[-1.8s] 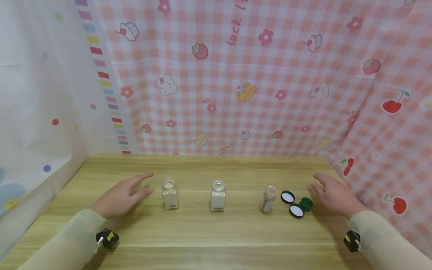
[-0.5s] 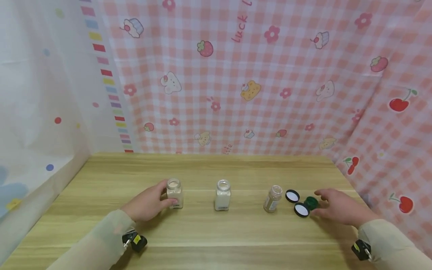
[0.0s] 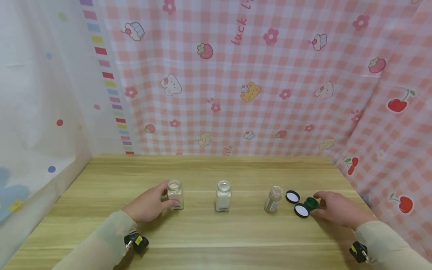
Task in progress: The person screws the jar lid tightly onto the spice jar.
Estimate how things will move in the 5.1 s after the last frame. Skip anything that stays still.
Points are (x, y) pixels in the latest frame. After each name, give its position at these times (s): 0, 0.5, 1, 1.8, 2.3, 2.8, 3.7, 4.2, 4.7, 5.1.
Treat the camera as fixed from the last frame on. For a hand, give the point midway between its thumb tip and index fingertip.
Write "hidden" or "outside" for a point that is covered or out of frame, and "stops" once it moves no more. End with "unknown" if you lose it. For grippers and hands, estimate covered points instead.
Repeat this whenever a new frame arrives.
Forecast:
green jar lid: (311, 204) (311, 203) (315, 198) (312, 188) (307, 185) (305, 184) (299, 182) (295, 183) (291, 187) (288, 189)
left hand: (180, 190) (180, 189) (180, 190) (180, 190) (180, 189) (179, 189) (187, 170) (265, 196) (273, 194) (273, 198)
right hand: (307, 202) (305, 203) (309, 198) (305, 188) (300, 186) (299, 186) (292, 183) (289, 184) (285, 187) (283, 190)

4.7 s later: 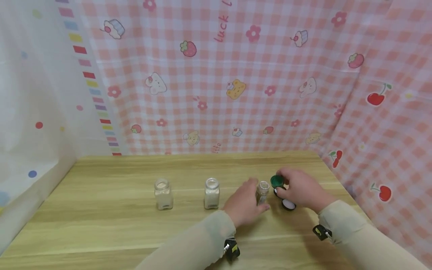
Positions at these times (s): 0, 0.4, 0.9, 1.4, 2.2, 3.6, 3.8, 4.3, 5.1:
green jar lid: (277, 181) (275, 184) (275, 183) (273, 185) (265, 185) stops
right hand: (272, 183) (270, 185) (269, 182) (268, 184) (259, 185) (257, 188) stops

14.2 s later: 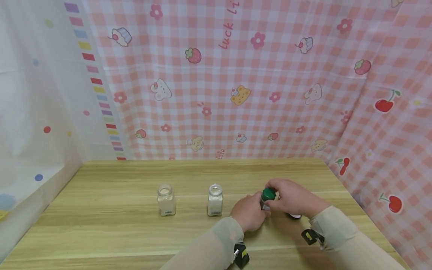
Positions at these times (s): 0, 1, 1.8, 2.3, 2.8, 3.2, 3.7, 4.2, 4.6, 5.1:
left hand: (265, 204) (265, 204) (265, 204) (264, 205) (264, 204) (264, 205) (261, 208) (262, 210) (234, 183) (219, 185)
right hand: (262, 196) (262, 198) (261, 195) (262, 196) (262, 195) (261, 196) (261, 196) (261, 196) (260, 195) (274, 188)

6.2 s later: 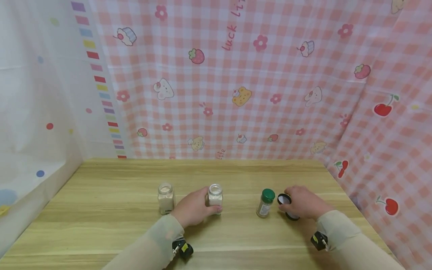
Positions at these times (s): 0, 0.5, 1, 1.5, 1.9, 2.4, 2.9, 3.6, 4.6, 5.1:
black jar lid with white liner: (284, 200) (284, 199) (284, 200) (283, 200) (283, 200) (283, 200) (283, 193) (280, 182) (260, 176) (247, 179)
right hand: (278, 199) (278, 198) (280, 200) (279, 201) (279, 201) (279, 201) (278, 195) (276, 184) (255, 176) (244, 180)

